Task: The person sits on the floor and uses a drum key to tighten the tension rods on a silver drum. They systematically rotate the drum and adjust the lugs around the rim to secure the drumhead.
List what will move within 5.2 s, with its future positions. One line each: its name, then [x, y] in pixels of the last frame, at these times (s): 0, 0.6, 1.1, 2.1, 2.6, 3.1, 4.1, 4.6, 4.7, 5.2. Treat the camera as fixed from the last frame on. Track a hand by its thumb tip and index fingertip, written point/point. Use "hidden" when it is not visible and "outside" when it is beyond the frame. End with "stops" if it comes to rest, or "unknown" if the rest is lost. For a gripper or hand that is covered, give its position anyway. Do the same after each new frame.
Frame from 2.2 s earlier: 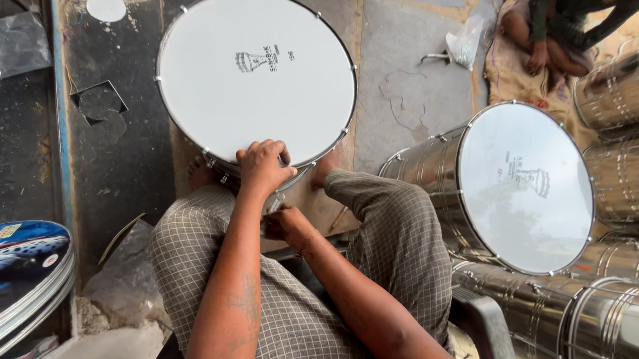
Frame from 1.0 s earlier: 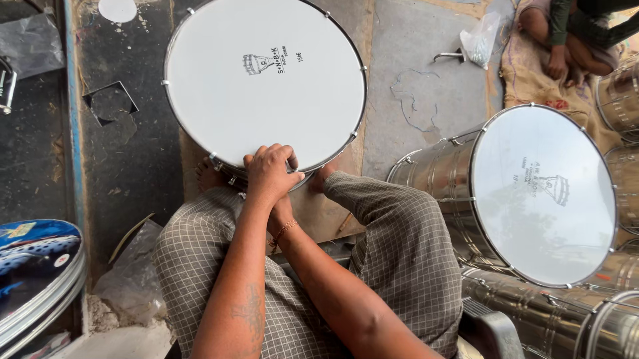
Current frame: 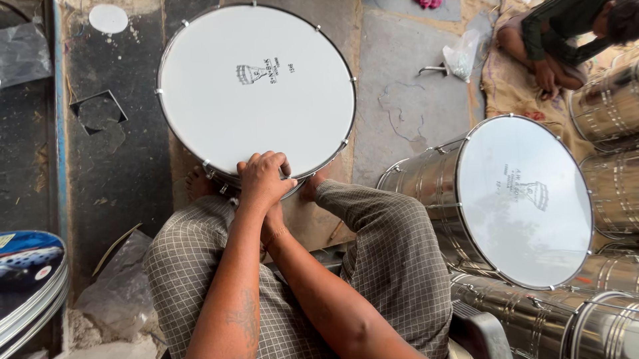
metal drum key: [298, 198] [295, 207] [306, 195] [332, 169] [284, 205] hidden hidden hidden [304, 184] [280, 209]
left hand: [295, 185]/[285, 175] [295, 183]/[286, 175] [297, 182]/[286, 172] [201, 149]/[194, 156] [308, 182]/[288, 166] [304, 180]/[288, 171] stops
right hand: [254, 193]/[251, 190] [293, 216]/[291, 217] [251, 200]/[257, 180] [322, 163]/[322, 170] [276, 211]/[276, 210] [271, 196]/[262, 192] [254, 189]/[253, 185] [274, 196]/[269, 200] [292, 197]/[291, 203] [269, 213]/[267, 213]

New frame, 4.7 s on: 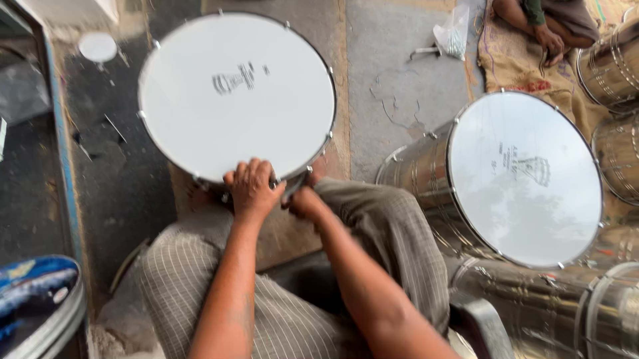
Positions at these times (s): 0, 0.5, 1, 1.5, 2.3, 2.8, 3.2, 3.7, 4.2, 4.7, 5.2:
silver drum with white head: [237, 106] [237, 108] [237, 105] [235, 111] [240, 102] [242, 115] [236, 121] [239, 127] [235, 112] stops
metal drum key: [296, 188] [274, 215] [279, 212] [283, 208] [298, 181] [324, 163] [346, 127] [308, 195] [267, 211] [278, 206] [289, 201]
left hand: [284, 186]/[270, 181] [283, 184]/[270, 179] [283, 185]/[270, 178] [283, 184]/[270, 177] [286, 182]/[271, 176] [183, 154]/[176, 164] [239, 188]/[236, 198] [276, 201]/[242, 158] [280, 192]/[259, 182] stops
right hand: [285, 203]/[285, 209] [263, 221]/[262, 221] [278, 203]/[275, 212] [277, 218]/[275, 222] [291, 203]/[292, 201] [315, 161]/[316, 168] [332, 127]/[338, 135] [303, 204]/[304, 203] [256, 223]/[255, 220] [250, 206]/[246, 210] [287, 206]/[286, 208]

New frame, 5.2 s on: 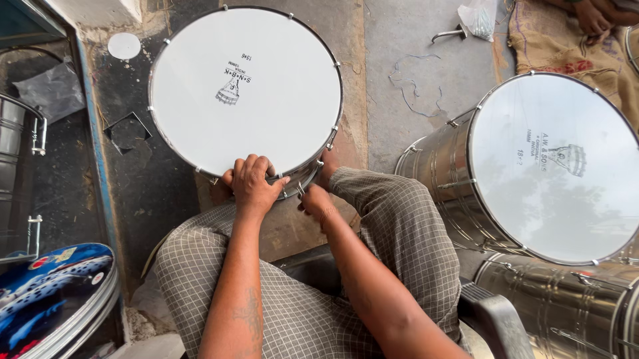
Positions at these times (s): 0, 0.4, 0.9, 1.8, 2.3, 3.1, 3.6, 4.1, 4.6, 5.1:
metal drum key: [302, 191] [281, 200] [279, 198] [295, 193] [304, 191] [290, 199] [280, 205] stops
right hand: [299, 196]/[298, 199] [259, 199]/[259, 196] [271, 206]/[271, 210] [259, 195]/[260, 196] [299, 196]/[299, 195] [280, 201]/[281, 206] [275, 215]/[274, 213] [271, 196]/[270, 192] [273, 216]/[271, 215] [274, 193]/[275, 194]

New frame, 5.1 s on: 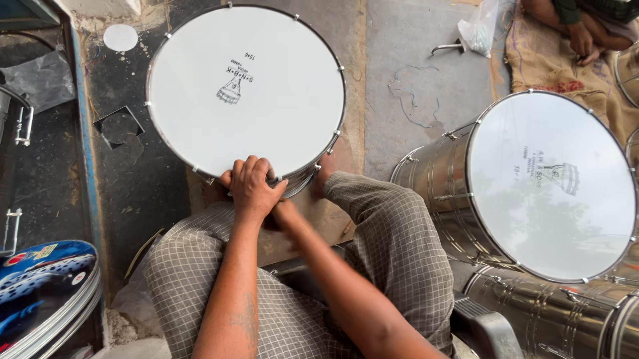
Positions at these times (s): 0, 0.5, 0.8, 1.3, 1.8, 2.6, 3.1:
metal drum key: [273, 209] [274, 209] [283, 205] [297, 199] [290, 202] [276, 209] hidden
right hand: [269, 196]/[269, 197] [269, 220]/[266, 219] [249, 201]/[251, 189] [293, 204]/[298, 206] [245, 204]/[248, 190] [264, 217]/[261, 214] [243, 197]/[248, 188]

